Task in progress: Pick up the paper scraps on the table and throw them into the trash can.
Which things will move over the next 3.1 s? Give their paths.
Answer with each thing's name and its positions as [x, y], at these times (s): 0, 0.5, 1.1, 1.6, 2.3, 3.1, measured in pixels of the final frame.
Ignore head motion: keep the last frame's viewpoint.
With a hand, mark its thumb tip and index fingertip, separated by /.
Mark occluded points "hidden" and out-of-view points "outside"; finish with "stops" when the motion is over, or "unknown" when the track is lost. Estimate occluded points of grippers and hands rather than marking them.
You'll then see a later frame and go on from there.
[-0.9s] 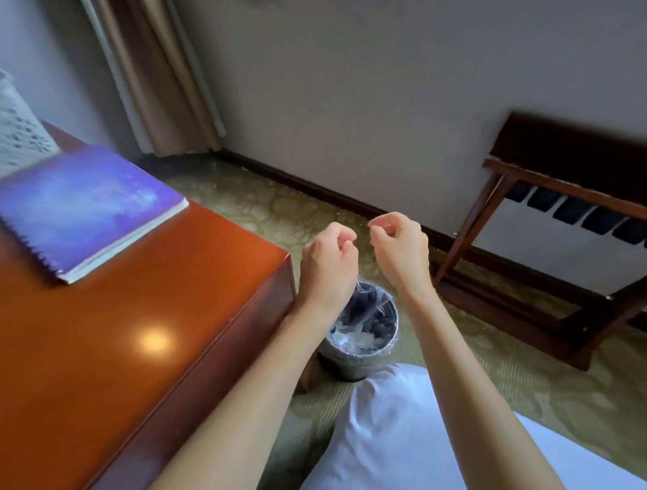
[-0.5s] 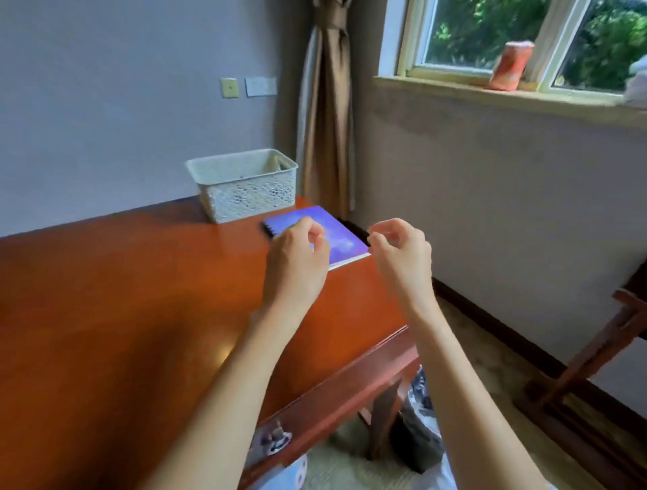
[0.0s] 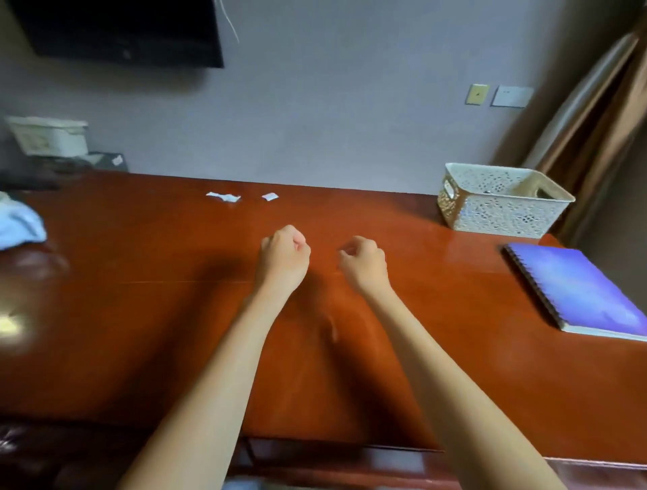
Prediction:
long torn white paper scrap: [223, 197] [223, 197] [234, 202] [256, 213] outside outside
small square white paper scrap: [270, 196] [270, 196] [267, 198] [283, 204] outside outside
left hand: [297, 234]/[302, 233] [225, 207]/[220, 206] [235, 197]/[225, 195] [253, 202]/[253, 205] outside outside
right hand: [344, 250]/[339, 248] [271, 210]/[272, 216] [266, 194]/[279, 192] [282, 204]/[289, 195] outside outside

